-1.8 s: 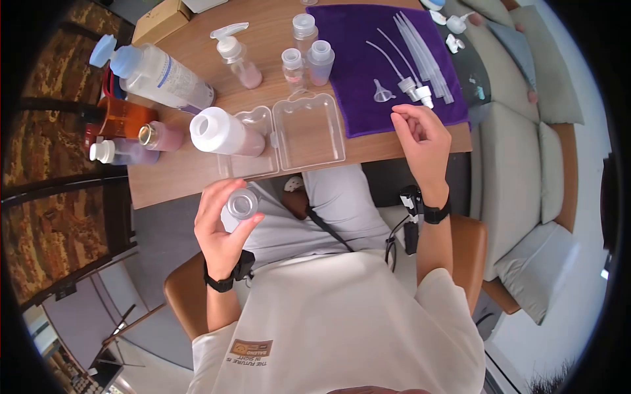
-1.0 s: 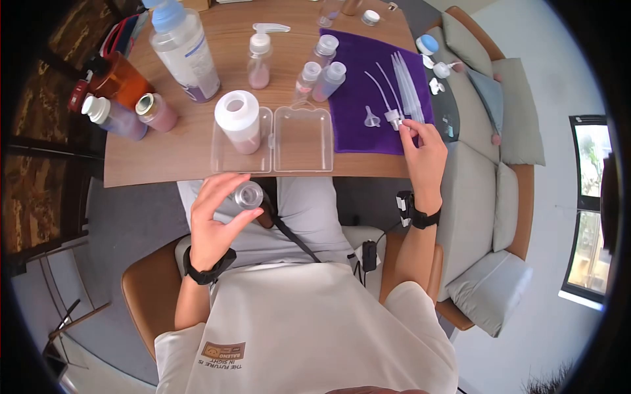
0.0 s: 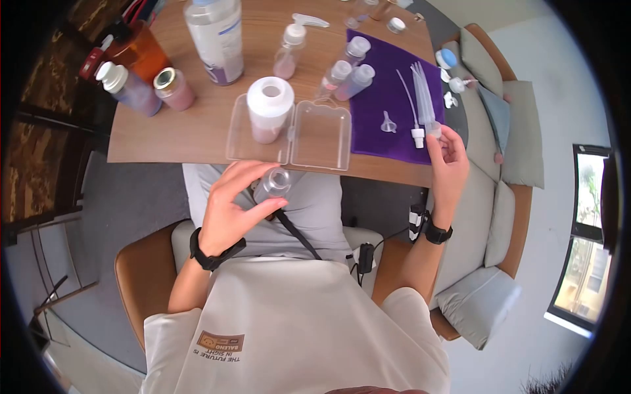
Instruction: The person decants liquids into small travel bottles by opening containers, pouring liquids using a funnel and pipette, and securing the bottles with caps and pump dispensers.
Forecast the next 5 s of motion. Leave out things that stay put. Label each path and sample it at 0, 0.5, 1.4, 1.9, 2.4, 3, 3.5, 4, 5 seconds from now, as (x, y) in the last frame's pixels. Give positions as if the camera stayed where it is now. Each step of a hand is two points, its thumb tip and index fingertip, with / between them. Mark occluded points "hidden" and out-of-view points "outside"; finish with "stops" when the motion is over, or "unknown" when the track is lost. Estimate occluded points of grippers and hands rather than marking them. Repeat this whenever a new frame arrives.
small clear travel bottle: (273, 184) (273, 188) (286, 190) (303, 197) (302, 204) (301, 205) (298, 205) (298, 204) (401, 27)
translucent spray pump with tube: (433, 128) (421, 132) (391, 178) (346, 191) (331, 197) (332, 197) (324, 198) (325, 199) (470, 28)
left hand: (281, 204)/(275, 169) (281, 209)/(278, 172) (293, 212)/(288, 175) (302, 216)/(298, 183) (301, 222)/(301, 187) (300, 222)/(300, 188) (299, 222)/(297, 188) (297, 223)/(297, 187) (217, 171)/(212, 143)
right hand: (427, 135)/(434, 128) (417, 140)/(426, 133) (393, 192)/(396, 167) (355, 202)/(347, 180) (335, 211)/(330, 186) (336, 211)/(332, 186) (325, 215)/(323, 186) (325, 214)/(322, 187) (466, 29)/(462, 18)

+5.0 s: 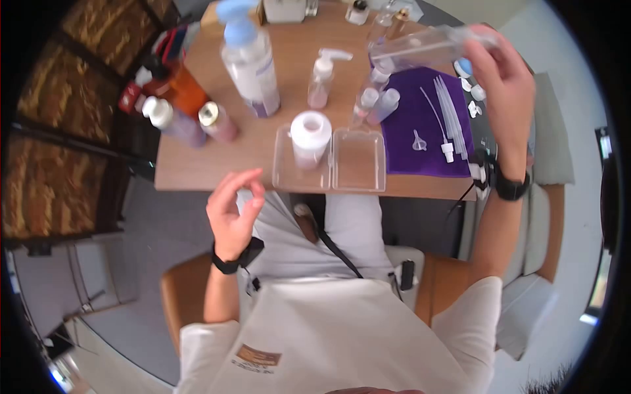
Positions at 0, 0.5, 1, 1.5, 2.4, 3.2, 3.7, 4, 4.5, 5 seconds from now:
small clear travel bottle: (414, 49) (358, 74) (349, 87) stops
translucent spray pump with tube: (473, 39) (367, 44) (358, 60) (357, 67) stops
white spray pump with tube: (448, 149) (448, 149) hidden hidden (446, 146) (476, 126) (408, 80) (315, 117) (300, 125) (302, 122)
left hand: (265, 197)/(259, 171) (256, 168)/(262, 159) (256, 164)/(263, 159) (258, 169)/(263, 161) (264, 171)/(264, 161) (267, 171)/(264, 160) (281, 172)/(267, 143) (311, 163)/(289, 120) (314, 160)/(293, 121) (314, 161)/(293, 123)
right hand: (468, 42)/(464, 30) (366, 51)/(376, 44) (358, 72)/(367, 62) (365, 71)/(375, 55) (444, 149)/(454, 141) (478, 141)/(474, 107) (416, 101)/(397, 63) (341, 117)/(304, 104) (315, 130)/(291, 113) (303, 134)/(305, 103)

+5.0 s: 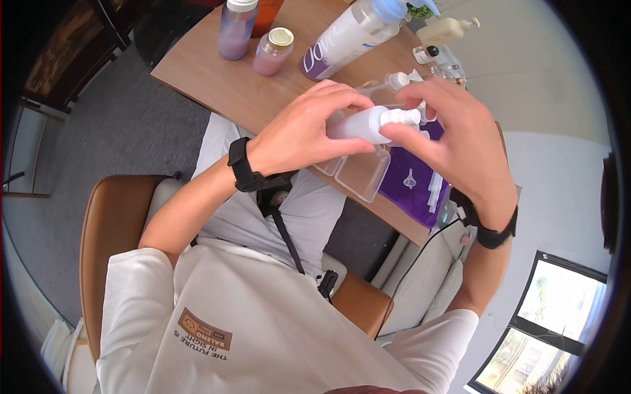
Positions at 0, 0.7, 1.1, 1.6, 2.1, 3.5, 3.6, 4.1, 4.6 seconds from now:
frosted white bottle with pink liquid: (357, 127) (359, 126) (358, 126) (356, 127) (356, 126) (369, 125) (376, 127) (404, 109) outside
white spray pump with tube: (398, 119) (398, 120) (397, 120) (397, 119) (395, 122) (401, 121) (403, 122) (430, 69) outside
left hand: (364, 151)/(367, 108) (365, 150)/(369, 109) (364, 150)/(367, 109) (364, 151)/(369, 109) (363, 150)/(367, 108) (377, 149)/(391, 106) (380, 152)/(394, 109) (387, 116)/(402, 70) outside
right hand: (394, 128)/(409, 108) (397, 135)/(410, 116) (394, 133)/(407, 114) (396, 134)/(406, 112) (395, 137)/(402, 110) (415, 200)/(413, 193) (414, 199)/(411, 193) stops

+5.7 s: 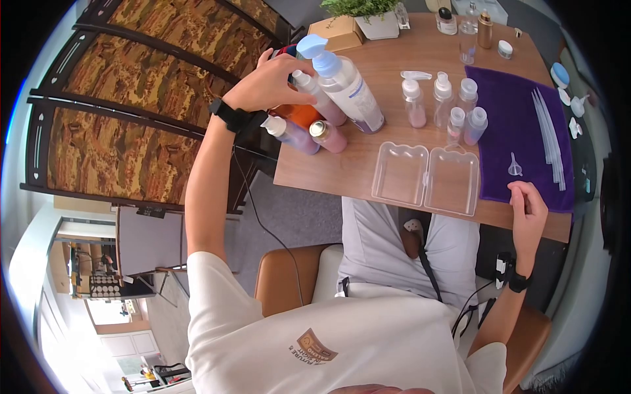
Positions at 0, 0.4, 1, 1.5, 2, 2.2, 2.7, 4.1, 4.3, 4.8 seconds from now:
left hand: (311, 104)/(306, 75) (311, 103)/(306, 75) (307, 101)/(310, 70) (306, 101)/(310, 70) (308, 103)/(307, 73) (299, 90)/(298, 61) (247, 110)/(237, 141) (366, 165)/(348, 185) stops
right hand: (514, 188)/(512, 187) (513, 187)/(511, 187) (513, 187)/(511, 186) (513, 187)/(511, 187) (513, 187)/(511, 186) (513, 186)/(511, 186) (514, 187)/(512, 185) (514, 185)/(513, 200) stops

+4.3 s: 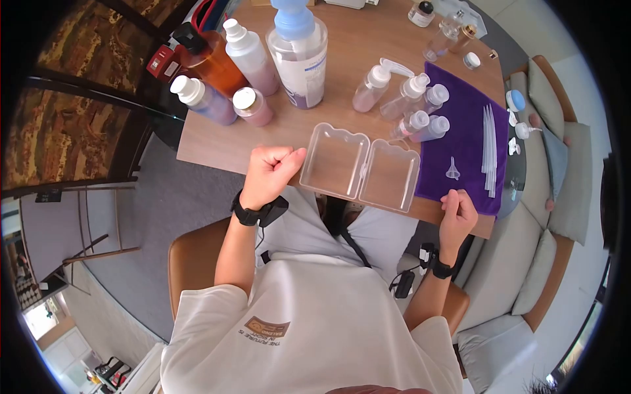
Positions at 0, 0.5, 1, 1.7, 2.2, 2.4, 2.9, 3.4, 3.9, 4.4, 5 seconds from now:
large clear Dove bottle: (300, 65) (300, 65) (300, 65) (300, 65) (300, 65) (301, 67) (302, 57) (314, 75) (319, 78) (320, 76) (321, 85)
blue pump dispenser with tube: (293, 14) (293, 14) (293, 14) (293, 14) (293, 14) (293, 8) outside (308, 11) stops
left hand: (301, 151)/(276, 172) (305, 148)/(279, 170) (303, 152)/(276, 174) (302, 154)/(277, 175) (303, 154)/(278, 173) (303, 153)/(277, 174) (299, 152)/(276, 172) (294, 169)/(274, 180) (286, 172)/(273, 184) (287, 170)/(276, 175) (335, 75)/(291, 9)
right hand: (449, 190)/(445, 201) (447, 188)/(444, 200) (448, 188)/(447, 190) (295, 77)/(309, 18) (337, 72)/(347, 22) (291, 76)/(319, 25) (281, 62)/(322, 12) (307, 80)/(331, 30) (318, 83)/(330, 33) (358, 84)/(368, 42) (304, 55)/(340, 22)

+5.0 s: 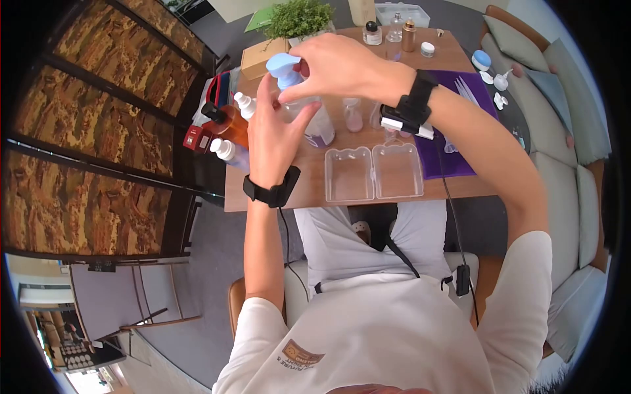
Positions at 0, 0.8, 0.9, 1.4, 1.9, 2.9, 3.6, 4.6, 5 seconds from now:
large clear Dove bottle: (311, 118) (336, 153) (336, 152) (339, 158) (334, 161) (348, 157) stops
blue pump dispenser with tube: (285, 71) (295, 100) (302, 106) (324, 120) (341, 120) (375, 56) (422, 9) (509, 4) (475, 97)
left hand: (314, 107)/(271, 75) (347, 151)/(283, 88) (348, 155)/(288, 94) (351, 166)/(296, 105) (358, 174)/(297, 109) (342, 190)/(317, 144) stops
right hand: (287, 100)/(301, 72) (320, 128)/(301, 86) (325, 136)/(301, 90) (335, 153)/(299, 93) (336, 160)/(308, 87) (351, 87)/(336, 15) (407, 11)/outside unknown

